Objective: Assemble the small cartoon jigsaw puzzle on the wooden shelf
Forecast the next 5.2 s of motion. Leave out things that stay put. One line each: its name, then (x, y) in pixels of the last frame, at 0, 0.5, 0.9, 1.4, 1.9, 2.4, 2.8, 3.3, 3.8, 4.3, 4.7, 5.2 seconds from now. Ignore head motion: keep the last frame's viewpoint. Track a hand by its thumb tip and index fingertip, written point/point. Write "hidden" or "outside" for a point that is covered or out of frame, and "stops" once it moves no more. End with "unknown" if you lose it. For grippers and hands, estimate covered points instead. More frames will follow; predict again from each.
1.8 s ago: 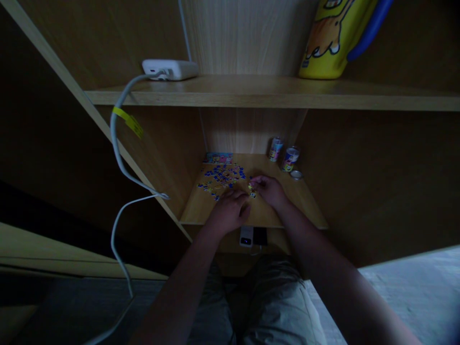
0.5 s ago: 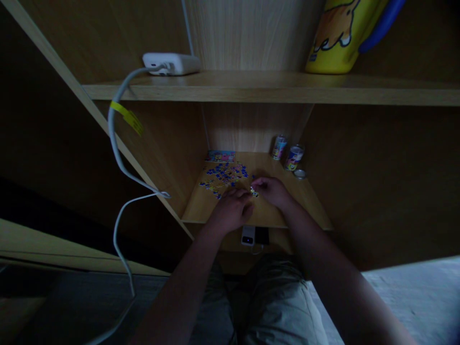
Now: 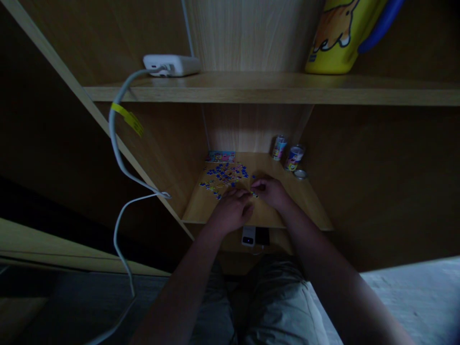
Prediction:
left hand: (252, 207)/(255, 199) (252, 207)/(255, 198) (252, 208)/(255, 199) (246, 201)/(245, 191) (240, 196)/(235, 186) (240, 198)/(241, 197) (246, 201)/(247, 202) (245, 200)/(242, 189) (243, 199)/(243, 189) (249, 203)/(252, 193) (250, 205)/(252, 197) (249, 206)/(252, 197)
right hand: (252, 189)/(251, 190) (260, 187)/(253, 191) (261, 185)/(255, 189) (260, 186)/(255, 190) (259, 187)/(254, 190) (258, 186)/(253, 190) (258, 186)/(252, 189) (252, 192)/(245, 192) (244, 193)/(236, 179) (253, 187)/(246, 185) (259, 186)/(254, 186) (257, 185)/(252, 184)

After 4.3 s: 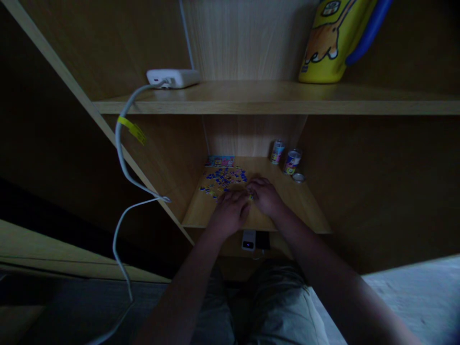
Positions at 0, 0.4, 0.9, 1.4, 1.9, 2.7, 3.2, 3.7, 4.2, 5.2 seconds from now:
yellow and white jigsaw piece: (251, 193) hidden hidden hidden hidden (253, 188) (252, 188) (254, 208) (254, 203) (254, 194)
left hand: (248, 207)/(251, 197) (249, 209)/(251, 200) (248, 209)/(252, 201) (248, 209)/(251, 201) (248, 210)/(250, 201) (248, 210)/(251, 202) (248, 211)/(251, 202) (249, 211)/(252, 203) (246, 207)/(247, 202) (249, 212)/(255, 206)
right hand: (253, 191)/(245, 189) (259, 190)/(253, 190) (256, 189)/(251, 187) (258, 185)/(256, 190) (254, 188)/(254, 192) (254, 190)/(251, 188) (256, 190)/(252, 189) (257, 190)/(252, 189) (252, 204)/(249, 204) (254, 193)/(253, 194)

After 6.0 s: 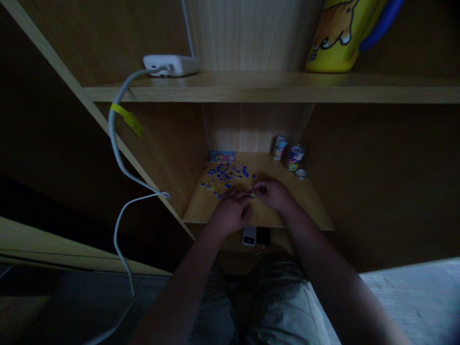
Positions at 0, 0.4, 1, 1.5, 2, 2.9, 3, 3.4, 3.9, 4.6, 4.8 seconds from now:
yellow and white jigsaw piece: (253, 191) (253, 192) (253, 192) (254, 189) (257, 184) (259, 183) (259, 183) (258, 184) (253, 191) stops
right hand: (255, 191)/(253, 192) (258, 187)/(253, 188) (256, 191)/(254, 192) (256, 191)/(256, 191) (258, 186)/(260, 186) (258, 183)/(261, 183) (258, 183)/(261, 183) (258, 184)/(261, 183) (254, 193)/(255, 193) (251, 196)/(255, 199) (251, 196)/(254, 198)

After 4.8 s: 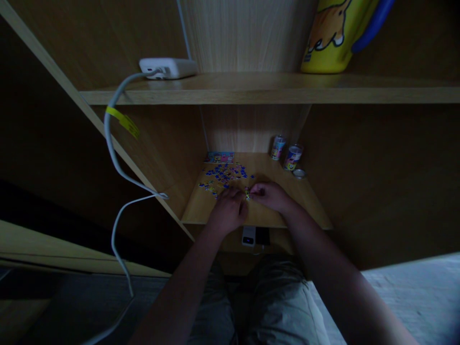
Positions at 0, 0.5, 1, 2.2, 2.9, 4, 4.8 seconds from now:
left hand: (245, 204)/(247, 200) (245, 206)/(250, 202) (246, 206)/(250, 203) (237, 198)/(243, 195) (239, 198)/(243, 191) (243, 200)/(242, 205) (239, 233)/(243, 217)
right hand: (250, 196)/(252, 198) (253, 191)/(250, 192) (252, 192)/(250, 193) (254, 188)/(250, 191) (255, 189)/(250, 191) (258, 185)/(253, 185) (256, 187)/(252, 188)

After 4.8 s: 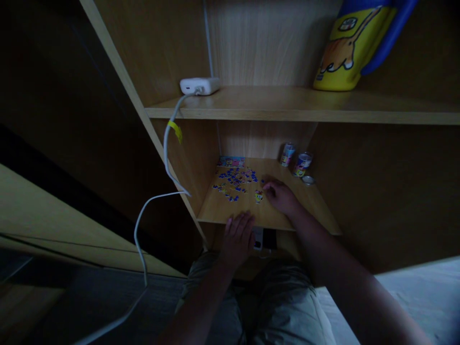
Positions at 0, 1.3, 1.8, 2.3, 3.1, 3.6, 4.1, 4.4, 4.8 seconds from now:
small colorful jigsaw piece: hidden hidden hidden hidden hidden (260, 211) (266, 193) stops
left hand: (250, 233)/(254, 218) (249, 233)/(254, 221) (248, 234)/(253, 219) (250, 234)/(253, 224) (248, 234)/(249, 231) (249, 232)/(254, 219) (249, 232)/(253, 218) (249, 233)/(254, 219) (262, 230)/(257, 216)
right hand: (267, 190)/(263, 191) outside/(153, 341) unknown

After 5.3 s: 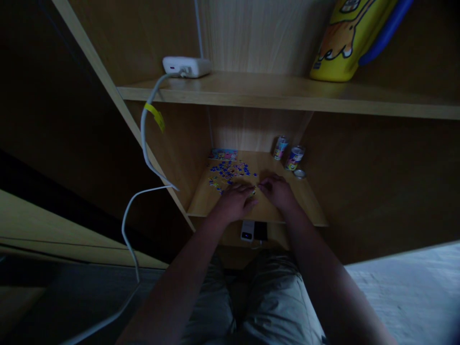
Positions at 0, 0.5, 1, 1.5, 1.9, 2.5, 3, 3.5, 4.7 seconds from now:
left hand: (256, 202)/(256, 191) (255, 202)/(257, 190) (255, 203)/(256, 191) (252, 200)/(255, 189) (252, 201)/(254, 188) (248, 196)/(245, 186) (243, 192)/(231, 182) (245, 192)/(231, 181) (241, 190)/(230, 181)
right hand: (260, 186)/(261, 187) (258, 187)/(258, 188) (258, 188)/(258, 188) (264, 184)/(259, 184) (260, 191)/(250, 191) stops

